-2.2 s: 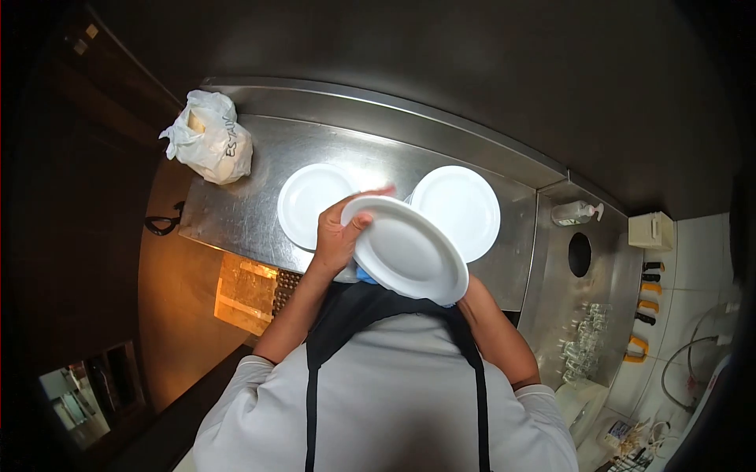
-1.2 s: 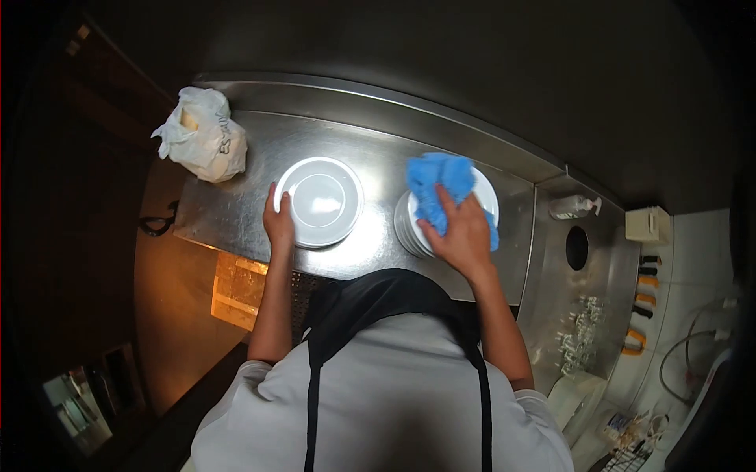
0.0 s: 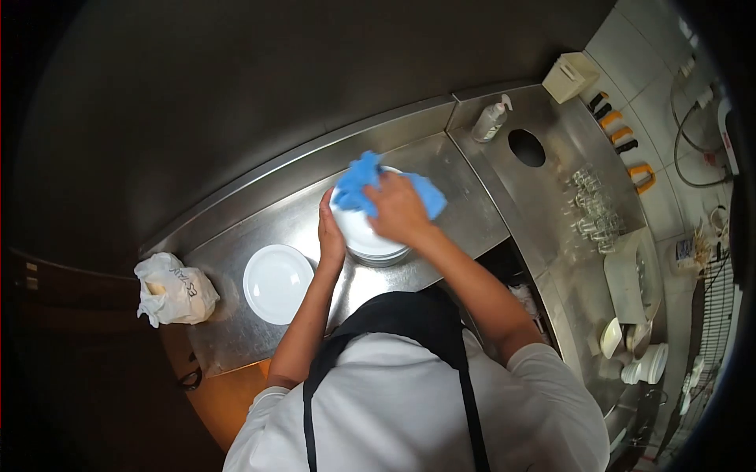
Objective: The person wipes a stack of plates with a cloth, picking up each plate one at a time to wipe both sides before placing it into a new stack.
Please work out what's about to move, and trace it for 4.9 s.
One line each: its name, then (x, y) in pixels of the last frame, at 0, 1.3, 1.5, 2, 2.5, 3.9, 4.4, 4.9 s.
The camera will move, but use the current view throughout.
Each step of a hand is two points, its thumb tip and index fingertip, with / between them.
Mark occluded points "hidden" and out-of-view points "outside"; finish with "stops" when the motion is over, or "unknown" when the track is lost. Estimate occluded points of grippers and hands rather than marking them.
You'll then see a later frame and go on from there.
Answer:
blue cloth: (376, 186) (324, 218) (313, 256) (414, 212) (359, 257) (382, 176) (357, 249) (364, 190)
white plate: (371, 218) (379, 263) (386, 268) (379, 263) (382, 285) (277, 294) (277, 284) (277, 284)
left hand: (321, 203)/(334, 189) (343, 255)/(312, 243) (353, 269)/(278, 260) (345, 258)/(337, 254) (345, 294)/(309, 269) (253, 314)/(250, 316) (292, 259)/(277, 250) (323, 213)/(329, 203)
right hand: (373, 220)/(368, 198) (354, 217)/(329, 224) (348, 250)/(339, 259) (427, 220)/(397, 224) (384, 268)/(373, 279) (384, 204)/(379, 178) (380, 268)/(356, 252) (377, 215)/(363, 197)

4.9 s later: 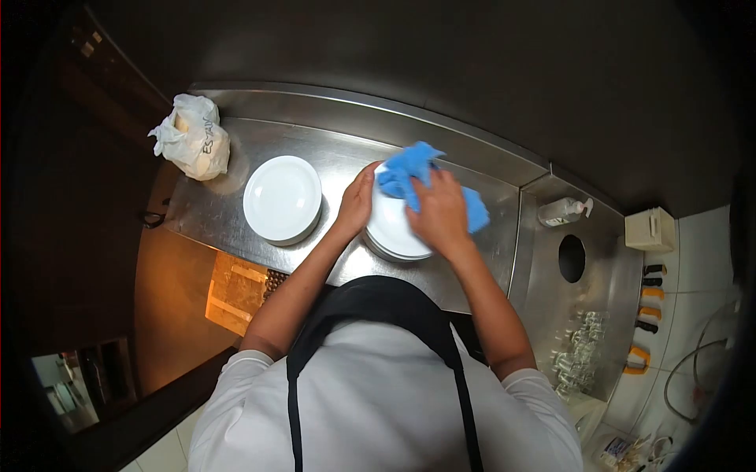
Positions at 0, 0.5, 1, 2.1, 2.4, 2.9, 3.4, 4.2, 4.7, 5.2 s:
blue cloth: (418, 178) (453, 212) (423, 174) (358, 201) (433, 292) (459, 199) (390, 180) (393, 200) (478, 203) (471, 202)
white plate: (403, 212) (421, 202) (431, 253) (398, 271) (368, 245) (267, 206) (281, 198) stops
left hand: (368, 168)/(379, 165) (395, 185)/(387, 162) (395, 212)/(377, 171) (373, 241)/(318, 172) (324, 219)/(323, 207) (238, 204)/(238, 203) (252, 202)/(243, 205) (362, 161)/(382, 165) (388, 177)/(376, 171) (388, 181)/(375, 175)
right hand: (411, 208)/(413, 183) (445, 243)/(450, 220) (455, 194)/(427, 189) (400, 225)/(376, 219) (402, 247)/(379, 248) (509, 187)/(479, 167) (381, 218)/(386, 182) (387, 241)/(385, 210) (459, 227)/(471, 209) (458, 222)/(467, 208)

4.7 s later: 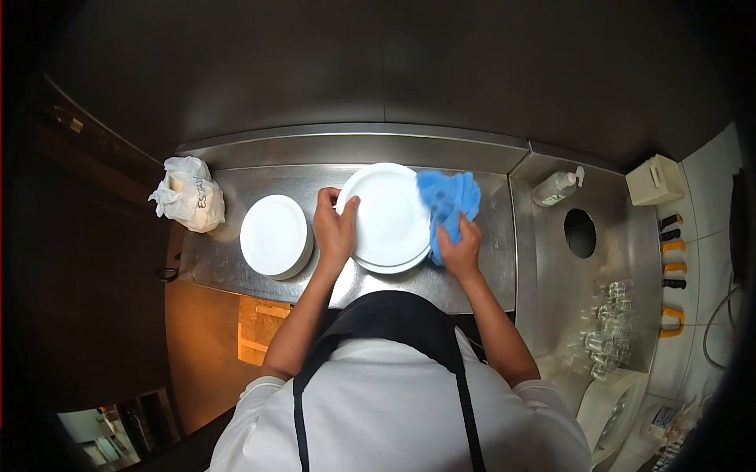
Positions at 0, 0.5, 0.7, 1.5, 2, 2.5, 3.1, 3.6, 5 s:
blue cloth: (450, 202) (442, 203) (446, 200) (437, 315) (353, 199) (396, 255) (381, 294) (428, 186) (380, 255)
white plate: (385, 215) (387, 223) (386, 220) (383, 267) (377, 271) (340, 268) (302, 261) (262, 243) (270, 235)
left hand: (355, 198)/(343, 195) (356, 201)/(343, 198) (363, 195)/(347, 197) (345, 241)/(339, 221) (347, 242)/(320, 193) (303, 243)/(318, 232) (259, 245)/(266, 238) (234, 246)/(234, 244) (342, 198)/(353, 193)
right hand: (436, 230)/(444, 209) (433, 225)/(440, 210) (439, 222)/(445, 208) (406, 266)/(390, 267) (392, 237)/(372, 236) (403, 278)/(386, 252) (364, 271)/(351, 273) (421, 196)/(424, 183) (391, 280)/(374, 256)

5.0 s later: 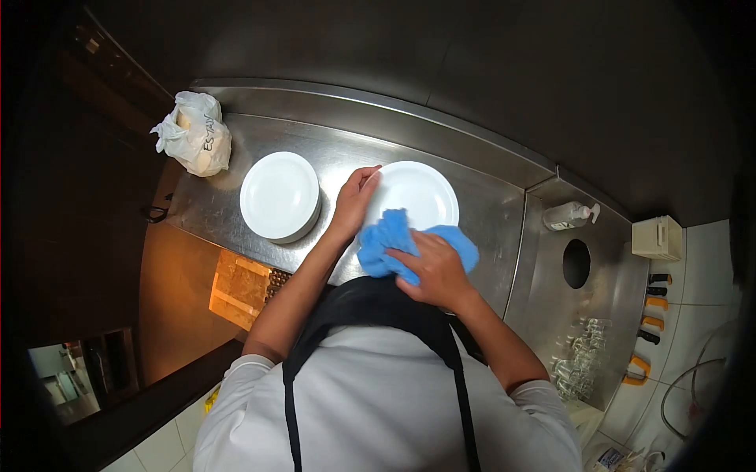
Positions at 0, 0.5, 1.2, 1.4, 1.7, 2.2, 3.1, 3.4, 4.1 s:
blue cloth: (399, 245) (477, 180) (448, 319) (470, 280) (396, 206) (406, 236) (411, 188) (361, 218) (385, 223)
white plate: (411, 205) (416, 215) (414, 265) (395, 236) (405, 279) (378, 259) (268, 198) (278, 195) (278, 195)
left hand: (370, 174)/(380, 172) (376, 193)/(368, 177) (368, 238)/(376, 212) (357, 208)/(360, 203) (380, 235)/(364, 180) (331, 233)/(343, 210) (234, 202)/(232, 201) (244, 200)/(235, 193) (356, 183)/(376, 178)
right hand: (404, 273)/(394, 245) (484, 202)/(470, 187) (442, 266)/(418, 258) (486, 266)/(457, 246) (420, 236)/(396, 234) (412, 256)/(392, 254) (400, 214)/(420, 176) (371, 259)/(366, 214) (378, 258)/(378, 229)

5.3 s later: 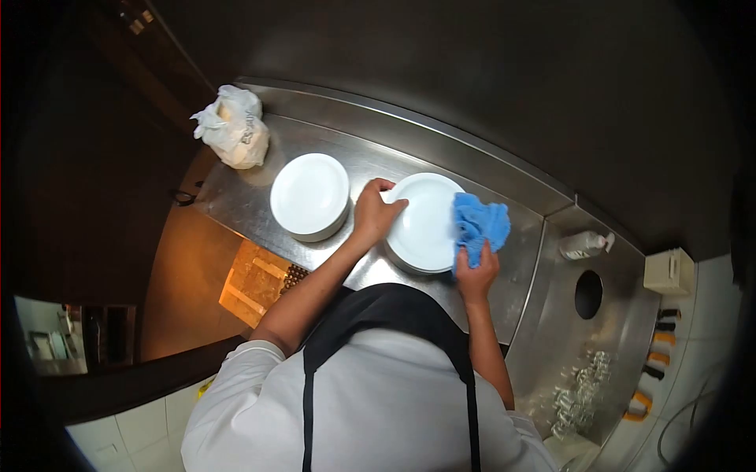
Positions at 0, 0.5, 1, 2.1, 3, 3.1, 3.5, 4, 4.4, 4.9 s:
blue cloth: (480, 223) (485, 224) (504, 211) (412, 199) (347, 210) (353, 284) (445, 245) (449, 201) (393, 238) (428, 214)
white plate: (428, 222) (429, 221) (442, 251) (423, 267) (403, 256) (401, 256) (310, 200) (299, 194) (310, 191) (310, 191)
left hand: (403, 202)/(391, 189) (406, 200)/(397, 185) (425, 211)/(425, 196) (405, 227)/(387, 173) (372, 219)/(360, 180) (365, 225)/(362, 195) (279, 193)/(282, 192) (269, 192)/(266, 191) (283, 190)/(268, 178) (390, 176)/(409, 186)
right hand: (464, 250)/(477, 232) (471, 242)/(481, 231) (514, 236)/(491, 211) (445, 233)/(419, 230) (422, 239)/(401, 231) (416, 246)/(396, 241) (476, 232)/(448, 216) (432, 216)/(451, 188) (399, 270)/(390, 238) (406, 240)/(409, 212)

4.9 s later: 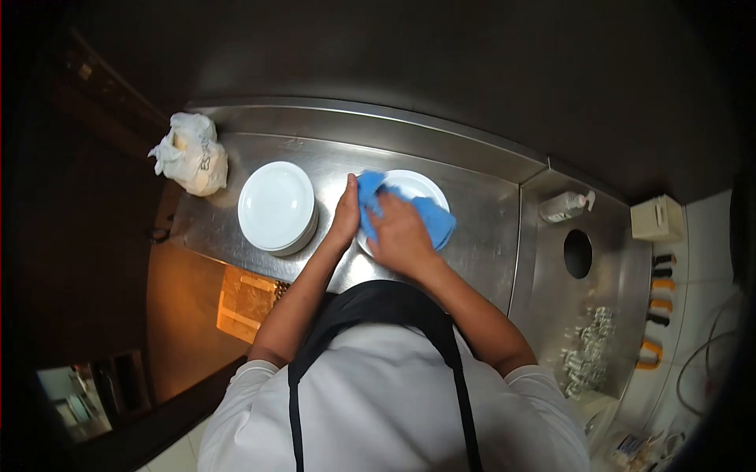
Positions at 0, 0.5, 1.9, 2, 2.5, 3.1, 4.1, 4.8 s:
blue cloth: (396, 208) (444, 219) (458, 229) (425, 208) (464, 296) (341, 286) (394, 185) (397, 192)
white plate: (408, 208) (401, 217) (409, 259) (409, 260) (403, 243) (386, 255) (272, 206) (270, 205)
left hand: (351, 176)/(372, 181) (386, 190)/(370, 181) (383, 227)/(387, 215) (389, 231)/(380, 191) (346, 227)/(354, 216) (327, 240)/(323, 186) (238, 215)/(239, 214) (358, 198)/(359, 183)
right hand: (378, 238)/(376, 209) (434, 247)/(442, 221) (474, 251)/(441, 232) (447, 227)/(413, 216) (444, 250)/(421, 246) (401, 242)/(379, 240) (378, 214)/(388, 176) (387, 223)/(387, 196)

